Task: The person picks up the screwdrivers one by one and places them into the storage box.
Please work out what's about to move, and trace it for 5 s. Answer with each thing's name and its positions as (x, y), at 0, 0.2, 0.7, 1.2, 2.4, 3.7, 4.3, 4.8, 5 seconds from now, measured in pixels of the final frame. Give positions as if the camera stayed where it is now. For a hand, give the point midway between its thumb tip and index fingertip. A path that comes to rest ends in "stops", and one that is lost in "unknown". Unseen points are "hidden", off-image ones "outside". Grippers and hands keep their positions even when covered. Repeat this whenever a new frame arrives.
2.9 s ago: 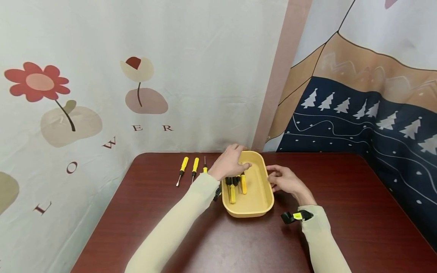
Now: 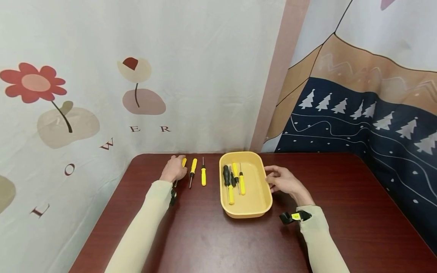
yellow-handled flathead screwdriver: (182, 168) (182, 168) (182, 169) (182, 169) (189, 168) (207, 167) (213, 166) (219, 166) (222, 166)
left hand: (178, 162) (177, 163) (178, 162) (177, 162) (185, 158) (202, 157) (209, 156) (215, 156) (218, 156)

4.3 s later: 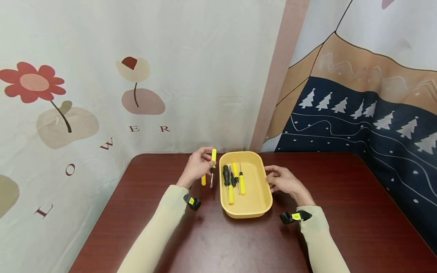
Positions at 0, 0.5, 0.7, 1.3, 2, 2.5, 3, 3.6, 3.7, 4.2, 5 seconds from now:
yellow-handled flathead screwdriver: (213, 166) (219, 166) (222, 166) (228, 168) (238, 170) (245, 173) (248, 175) (251, 178) (252, 178) (256, 180) (256, 180)
left hand: (209, 156) (215, 156) (218, 156) (226, 158) (235, 161) (242, 163) (242, 165) (245, 173) (246, 173) (251, 174) (250, 174)

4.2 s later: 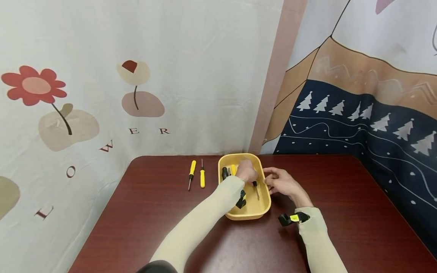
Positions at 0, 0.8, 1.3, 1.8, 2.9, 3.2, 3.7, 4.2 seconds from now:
left hand: (250, 176) (249, 175) (249, 175) (250, 167) (248, 162) (242, 160) (232, 156) (222, 157)

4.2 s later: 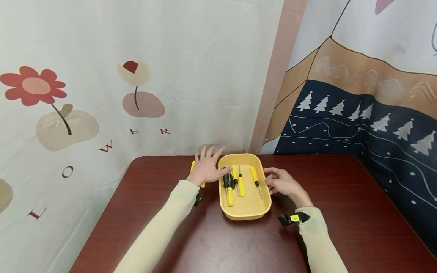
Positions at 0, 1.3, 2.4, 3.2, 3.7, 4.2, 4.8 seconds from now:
yellow-handled screwdriver: (192, 170) (192, 170) (192, 173) (194, 172) (198, 172) (203, 170) (209, 169)
left hand: (222, 158) (192, 159) (188, 166) (190, 165) (194, 164) (199, 161) (204, 158)

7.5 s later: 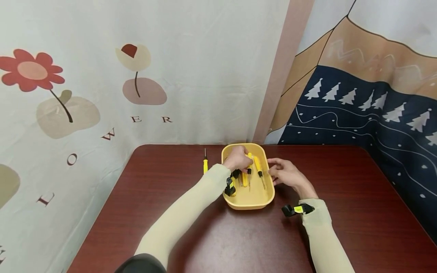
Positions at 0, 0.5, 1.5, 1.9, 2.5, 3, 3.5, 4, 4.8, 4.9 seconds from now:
left hand: (244, 161) (246, 164) (249, 165) (250, 165) (250, 167) (252, 159) (252, 150) (250, 151) (235, 149) (233, 148)

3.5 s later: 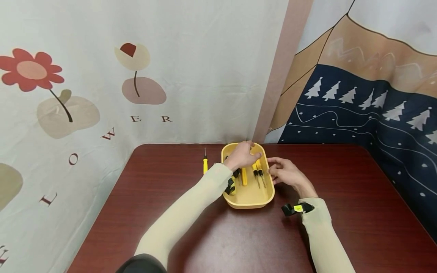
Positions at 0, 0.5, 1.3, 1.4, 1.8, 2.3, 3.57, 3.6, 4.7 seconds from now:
left hand: (252, 149) (250, 150) (235, 149) (233, 147) (223, 144) (209, 144) (201, 164) (201, 164) (203, 160)

